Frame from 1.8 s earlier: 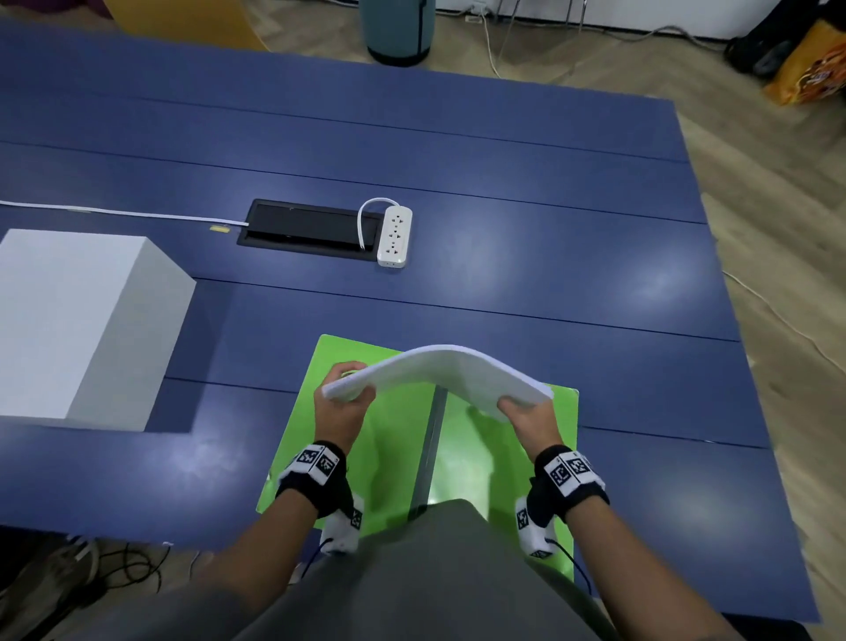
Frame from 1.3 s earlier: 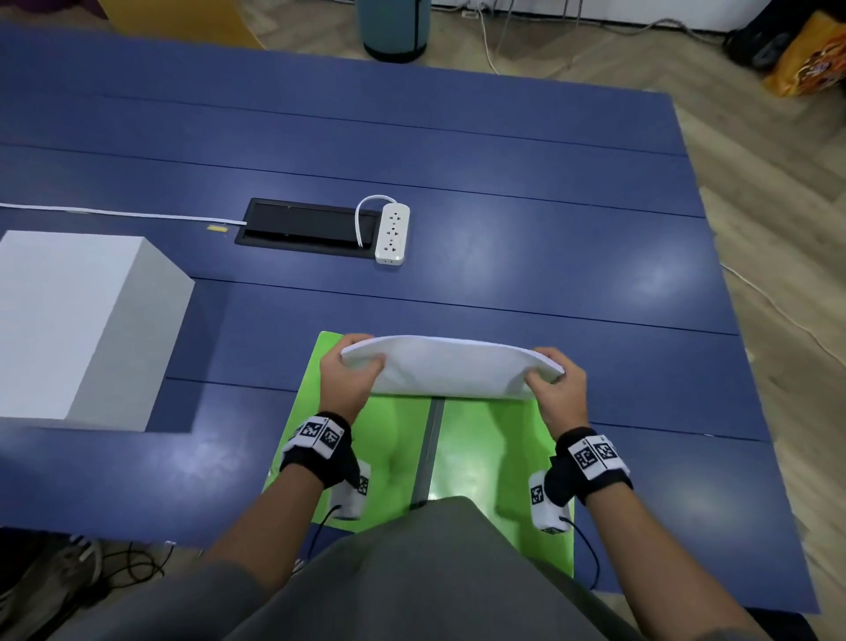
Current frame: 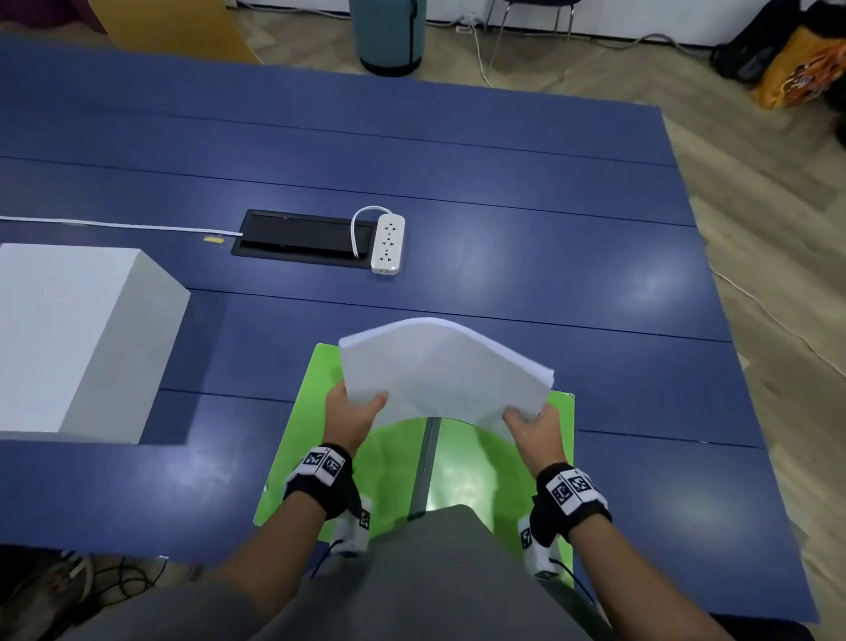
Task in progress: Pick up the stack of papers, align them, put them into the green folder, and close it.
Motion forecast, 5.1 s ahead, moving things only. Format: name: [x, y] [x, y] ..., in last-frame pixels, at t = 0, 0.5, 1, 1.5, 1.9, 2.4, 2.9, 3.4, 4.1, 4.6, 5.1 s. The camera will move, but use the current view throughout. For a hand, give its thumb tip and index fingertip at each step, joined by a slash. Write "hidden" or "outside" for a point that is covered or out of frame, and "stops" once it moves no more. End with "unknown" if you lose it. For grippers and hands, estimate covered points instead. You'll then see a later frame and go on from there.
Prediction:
stack of white papers: [444, 370] [485, 335] [496, 340] [462, 381] [468, 368] [449, 348] [466, 361] [471, 368] [462, 347] [462, 390] [469, 348]
left hand: [390, 398]/[376, 384] [405, 348]/[408, 336] [418, 331]/[393, 251] [421, 388]/[399, 356] [419, 367]/[400, 325] [410, 353]/[398, 340] [411, 383]/[407, 365] [437, 367]/[456, 349] [389, 353]/[366, 340] [391, 396]/[381, 377] [444, 347]/[450, 331]
right hand: [505, 410]/[503, 403] [533, 382]/[572, 352] [531, 365]/[542, 354] [501, 398]/[507, 384] [522, 380]/[528, 356] [488, 376]/[489, 362] [491, 400]/[489, 386] [529, 374]/[534, 351] [523, 369]/[535, 357] [521, 407]/[527, 394] [532, 366]/[561, 300]

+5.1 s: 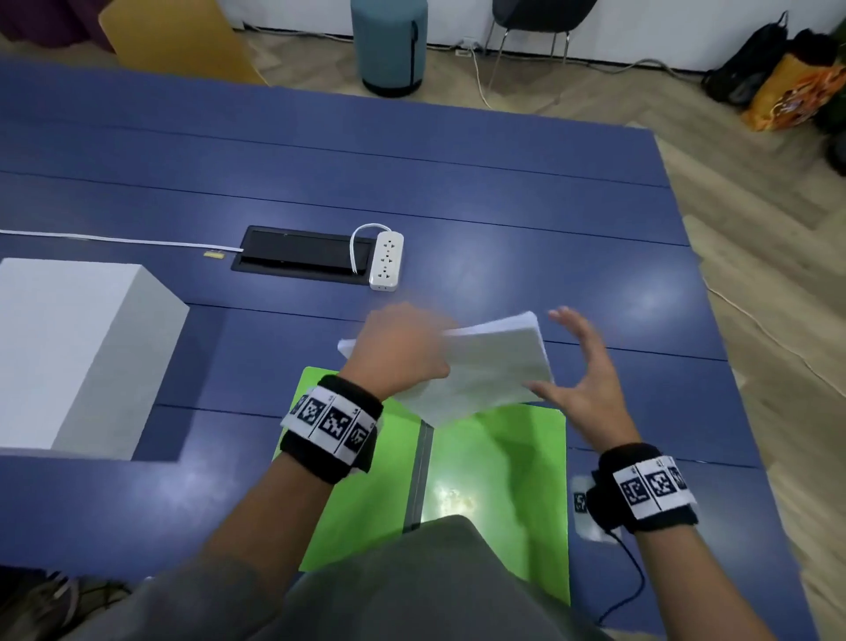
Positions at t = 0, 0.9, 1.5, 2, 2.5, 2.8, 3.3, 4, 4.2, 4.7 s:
stack of white papers: [465, 367] [480, 374] [473, 373] [467, 369] [475, 348] [470, 381] [475, 379] [480, 447] [478, 445] [490, 499]
left hand: [441, 366]/[446, 350] [427, 364]/[416, 336] [426, 371]/[414, 343] [420, 372]/[407, 351] [413, 394]/[409, 386] [420, 409]/[409, 395] [421, 385]/[410, 358] [425, 399]/[413, 374] [420, 413]/[408, 391] [439, 481]/[431, 448]
right hand: [528, 385]/[557, 320] [507, 379]/[521, 364] [502, 388]/[510, 375] [493, 389]/[500, 371] [491, 395]/[491, 390] [489, 412]/[499, 396] [494, 398]/[498, 392] [503, 410]/[511, 403] [497, 426]/[504, 418] [518, 485]/[524, 455]

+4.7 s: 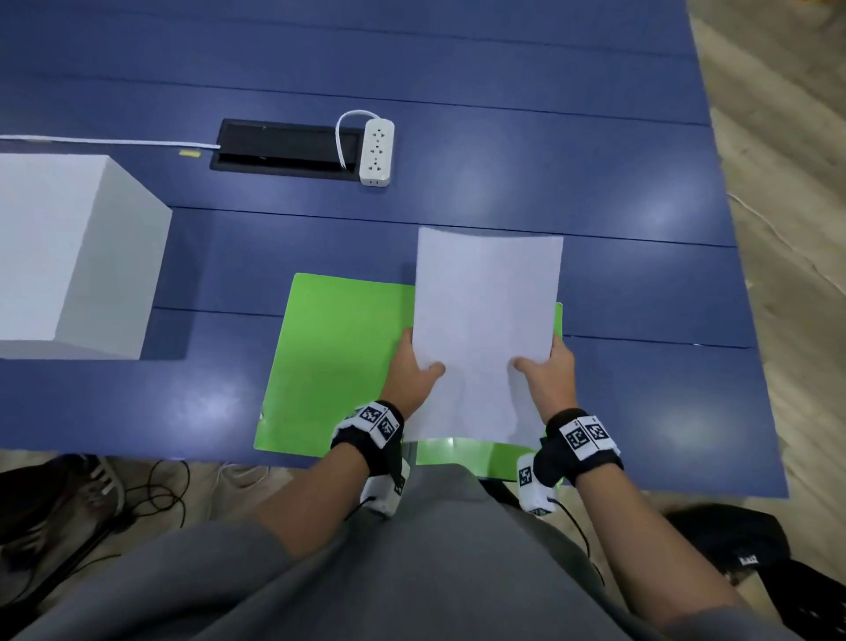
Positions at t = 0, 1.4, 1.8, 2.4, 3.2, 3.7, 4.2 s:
stack of white papers: [482, 336] [482, 363] [480, 364] [493, 385] [493, 385] hidden hidden
green folder: [399, 370] [399, 370] [399, 370] [399, 370] [469, 361] [490, 384] [475, 362]
left hand: [438, 363]/[429, 333] [429, 401]/[419, 366] [426, 402]/[412, 368] [305, 420]/[251, 423] [489, 438]/[481, 366] [509, 408]/[482, 363] [453, 379]/[436, 323]
right hand: [515, 362]/[522, 335] [508, 401]/[550, 362] [430, 440]/[433, 371] [430, 441]/[432, 369] [448, 417]/[457, 377] [577, 371]/[578, 344] [462, 389]/[480, 326]

